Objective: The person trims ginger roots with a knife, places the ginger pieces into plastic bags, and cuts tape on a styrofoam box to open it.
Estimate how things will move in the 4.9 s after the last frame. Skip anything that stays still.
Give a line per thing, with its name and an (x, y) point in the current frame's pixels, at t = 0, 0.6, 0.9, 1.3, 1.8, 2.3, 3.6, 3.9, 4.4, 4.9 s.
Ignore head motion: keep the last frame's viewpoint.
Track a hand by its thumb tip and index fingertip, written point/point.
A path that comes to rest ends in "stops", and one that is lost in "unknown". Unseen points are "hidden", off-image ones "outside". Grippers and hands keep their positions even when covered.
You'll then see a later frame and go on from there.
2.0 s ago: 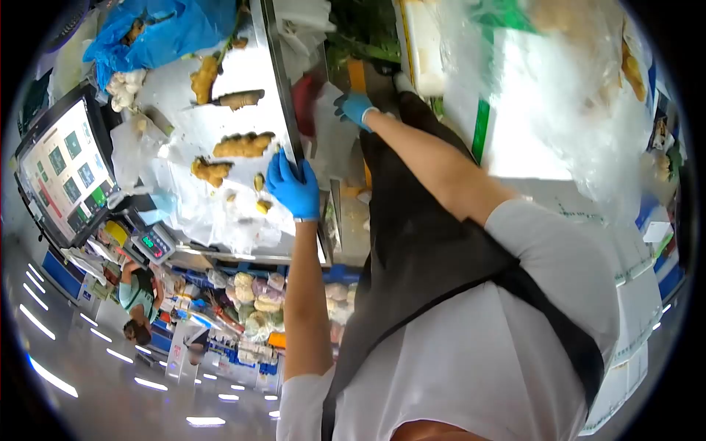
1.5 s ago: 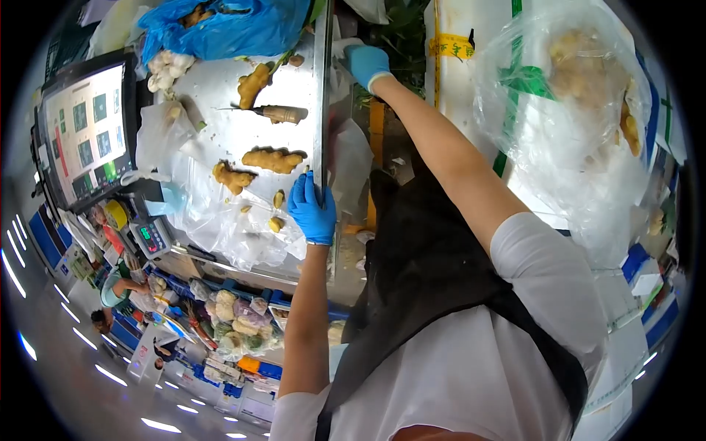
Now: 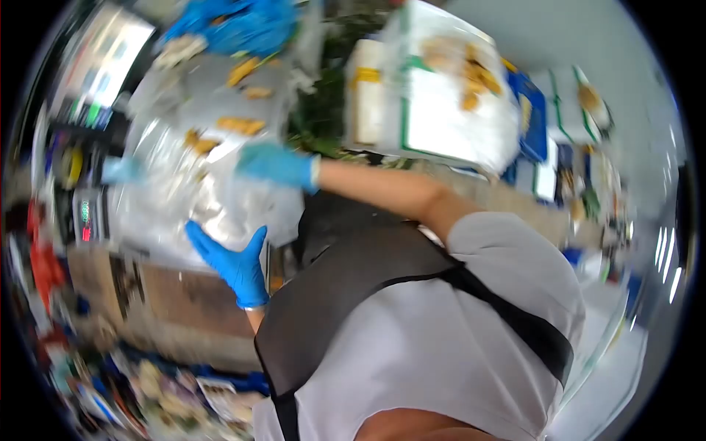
translucent plastic carrier bag: (237, 165) (259, 188) (294, 134) (310, 102) (235, 165) (228, 205) stops
thick ginger piece: hidden (484, 73) (502, 75) (490, 82) hidden hidden hidden hidden hidden hidden
bunch of ginger roots: hidden hidden hidden hidden hidden hidden (462, 71) (457, 75) (440, 72) (411, 105)
stubby ginger root: hidden hidden hidden hidden hidden hidden (481, 53) (489, 55) (424, 63) hidden
left hand: (250, 227)/(194, 222) (238, 192)/(226, 182) (296, 131)/(286, 122) (320, 135)/(317, 128) (230, 223)/(209, 223) (459, 106)/(468, 90) (464, 57)/(463, 62) (460, 68)/(454, 62) (437, 60)/(437, 60) (422, 111)/(404, 92)
right hand: (246, 179)/(244, 176) (486, 80)/(486, 68) (507, 86)/(507, 69) (504, 87)/(479, 73) (277, 191)/(257, 178) (495, 61)/(486, 61) (482, 55)/(484, 48) (496, 54)/(482, 51) (463, 70)/(454, 79) (421, 104)/(421, 111)

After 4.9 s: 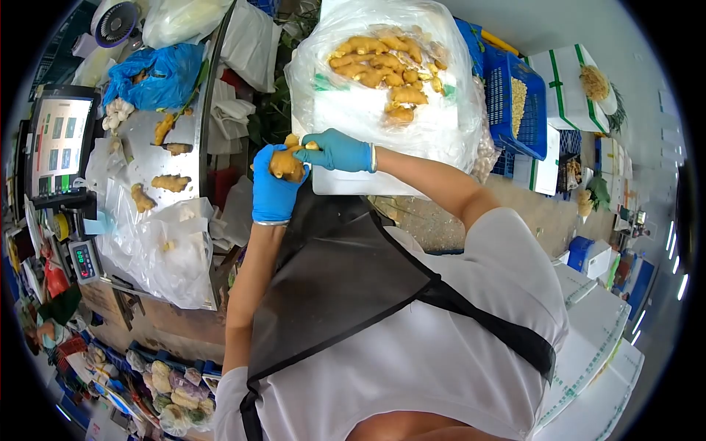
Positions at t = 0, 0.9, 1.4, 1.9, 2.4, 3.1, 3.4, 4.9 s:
knobby ginger piece: (164, 128) (164, 128) (164, 128) (164, 128) (164, 128) (164, 128) (164, 128) (149, 132)
bunch of ginger roots: (289, 160) (280, 183) (317, 163) (277, 165) (253, 173) (169, 308) (172, 335) hidden
lumpy ginger root: hidden (371, 31) (303, 135) (265, 140) (247, 143) (179, 277) hidden hidden
large branched ginger root: (364, 61) (364, 61) (364, 61) (376, 47) (378, 56) (179, 250) (198, 281) hidden
left hand: (303, 166)/(281, 144) (271, 163)/(292, 149) (312, 156)/(330, 141) (276, 162)/(295, 142) (256, 170)/(282, 141) (189, 281)/(194, 257) (189, 311)/(189, 288) (166, 302)/(152, 308)
right hand: (300, 156)/(310, 160) (378, 40)/(373, 29) (341, 120)/(336, 106) (390, 63)/(403, 49) (393, 63)/(381, 63) (187, 255)/(187, 245) (174, 230)/(161, 209) (153, 144)/(148, 132)

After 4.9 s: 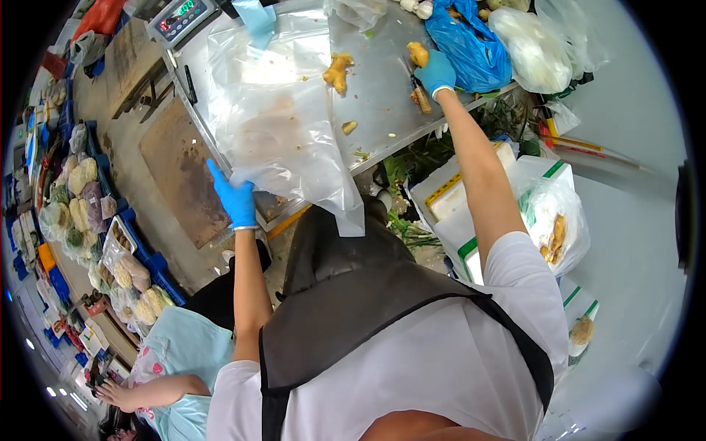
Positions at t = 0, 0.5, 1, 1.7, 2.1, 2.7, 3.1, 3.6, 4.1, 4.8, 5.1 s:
translucent plastic carrier bag: (285, 149) (283, 140) (294, 139) (283, 129) (298, 146) (321, 144) stops
knobby ginger piece: (418, 53) (275, 178) hidden hidden hidden hidden hidden hidden hidden hidden hidden
small ginger chunk: hidden hidden hidden (486, 14) (486, 14) (486, 14) (478, 6) outside (344, 55) hidden hidden
left hand: (243, 176)/(216, 160) (244, 157)/(247, 150) (242, 159)/(247, 147) (225, 155)/(238, 145) (229, 152)/(229, 136) (454, 6)/outside (490, 19)/(496, 13) outside (344, 61)/(340, 44) (267, 145)/(265, 126) (428, 103)/(422, 86)
right hand: (418, 69)/(426, 57) (293, 181)/(272, 160) (325, 68)/(344, 61) (287, 137)/(280, 126) (441, 65)/(445, 52) (526, 36)/(527, 37) (544, 47)/(546, 44) (519, 18)/(524, 14) (362, 43)/(348, 40) (563, 141)/(564, 138) (571, 183)/(573, 177)

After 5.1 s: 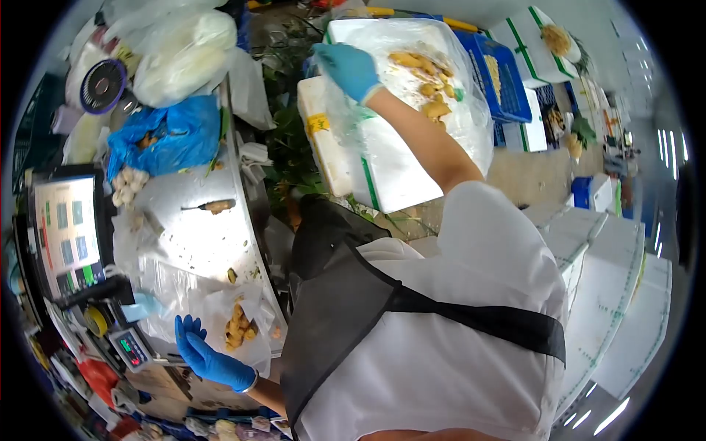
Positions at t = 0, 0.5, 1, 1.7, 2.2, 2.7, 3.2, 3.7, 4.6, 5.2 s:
large curved ginger root: (416, 63) (421, 58) (378, 137) (300, 190) (339, 171) (340, 182) (314, 217) (230, 241) (236, 341) (217, 255)
short ginger piece: (435, 109) (435, 109) (435, 109) (432, 103) (429, 97) (330, 151) (288, 195) (207, 224) (220, 312) (190, 235)
small tapered ginger piece: hidden hidden hidden hidden hidden hidden hidden (188, 239) (213, 324) (157, 254)
small ginger stub: hidden hidden hidden hidden hidden (437, 126) (437, 126) (460, 87) (244, 125) hidden
left hand: (187, 335)/(179, 320) (306, 167)/(310, 150) (384, 137)/(381, 122) (296, 183)/(298, 163) (332, 164)/(325, 135) (356, 176)/(311, 130) (290, 197)/(291, 175) (194, 238)/(198, 213) (203, 345)/(192, 313) (214, 249)/(209, 238)
right hand: (329, 57)/(323, 49) (434, 55)/(436, 55) (408, 128)/(399, 127) (413, 108)/(395, 92) (428, 107)/(417, 96) (349, 159)/(337, 152) (389, 120)/(387, 110) (461, 98)/(454, 99) (268, 98)/(244, 109) (415, 37)/(410, 34)

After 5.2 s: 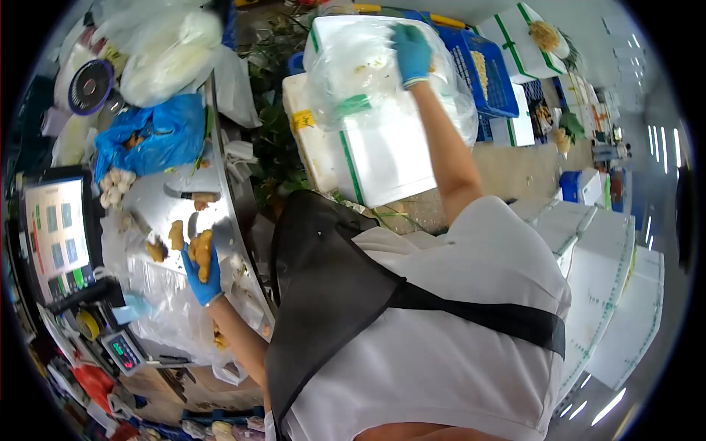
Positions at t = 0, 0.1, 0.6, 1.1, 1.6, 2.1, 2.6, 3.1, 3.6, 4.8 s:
translucent plastic carrier bag: (226, 347) (226, 347) (226, 347) (226, 347) (226, 347) (226, 347) (211, 335) (220, 421) (250, 436) (253, 384)
bunch of ginger roots: (224, 327) (224, 327) (224, 327) (224, 327) (224, 327) (224, 327) (218, 356) (212, 390) (252, 422) (254, 372)
large curved ginger root: (202, 254) (202, 255) (207, 220) (221, 235) (235, 242) (236, 331) (217, 331) (214, 430) hidden hidden
short ginger piece: (176, 235) (155, 203) stops
handful of ginger bits: hidden (422, 51) (419, 52) (446, 39) (267, 155) hidden hidden hidden hidden hidden
left hand: (200, 247)/(194, 237) (196, 252)/(194, 239) (190, 215)/(203, 184) (205, 232)/(213, 206) (210, 241)/(223, 214) (222, 346)/(216, 317) (212, 353)/(206, 339) (239, 435)/outside outside (233, 383)/(223, 381)
right hand: (397, 32)/(392, 29) (417, 56)/(423, 52) (419, 51)/(424, 50) (451, 52)/(467, 29) (294, 121)/(280, 119) (219, 325)/(191, 315) (196, 309)/(194, 304) (188, 433)/(188, 430) outside/(227, 440) (215, 298)/(221, 293)

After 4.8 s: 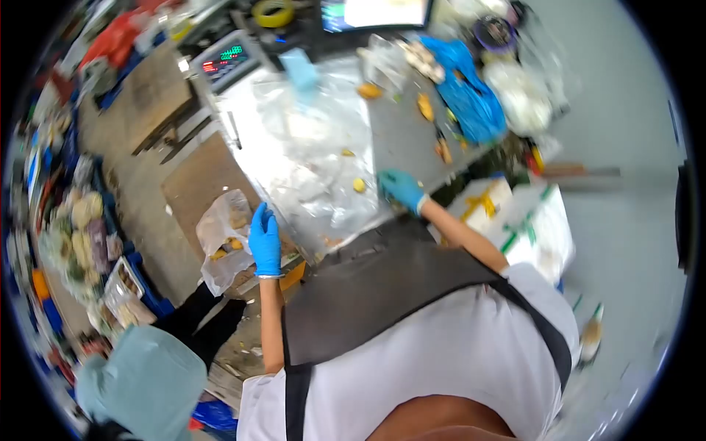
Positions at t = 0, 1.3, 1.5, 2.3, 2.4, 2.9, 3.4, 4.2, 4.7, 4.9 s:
wooden-handled knife: (442, 146) (445, 119) (445, 114) hidden hidden hidden hidden hidden hidden hidden
large clear plastic liner: (541, 232) (541, 232) (541, 232) (541, 232) (541, 232) (523, 245) (547, 242) (560, 199) hidden hidden
white styrofoam lid: (541, 237) (541, 237) (541, 237) (541, 237) (541, 237) (541, 237) (550, 272) (552, 263) (538, 262) (530, 261)
clear plastic carrier bag: (314, 149) (352, 147) (387, 152) (351, 132) (363, 136) (351, 141) stops
left hand: (270, 219)/(262, 205) (343, 211)/(337, 209) (350, 173)/(345, 165) (368, 170)/(354, 152) (395, 169)/(388, 149) (516, 244)/(510, 226) (548, 270)/(561, 248) (538, 255)/(550, 242) (529, 253)/(528, 233) (523, 247)/(517, 235)
right hand: (380, 180)/(378, 185) (421, 111)/(429, 105) (432, 111)/(432, 111) (519, 245)/(531, 241) (528, 263)/(544, 267) (551, 297)/(544, 297) (563, 254)/(559, 249) (598, 204)/(600, 200) (598, 241)/(601, 236) (588, 276)/(588, 275)

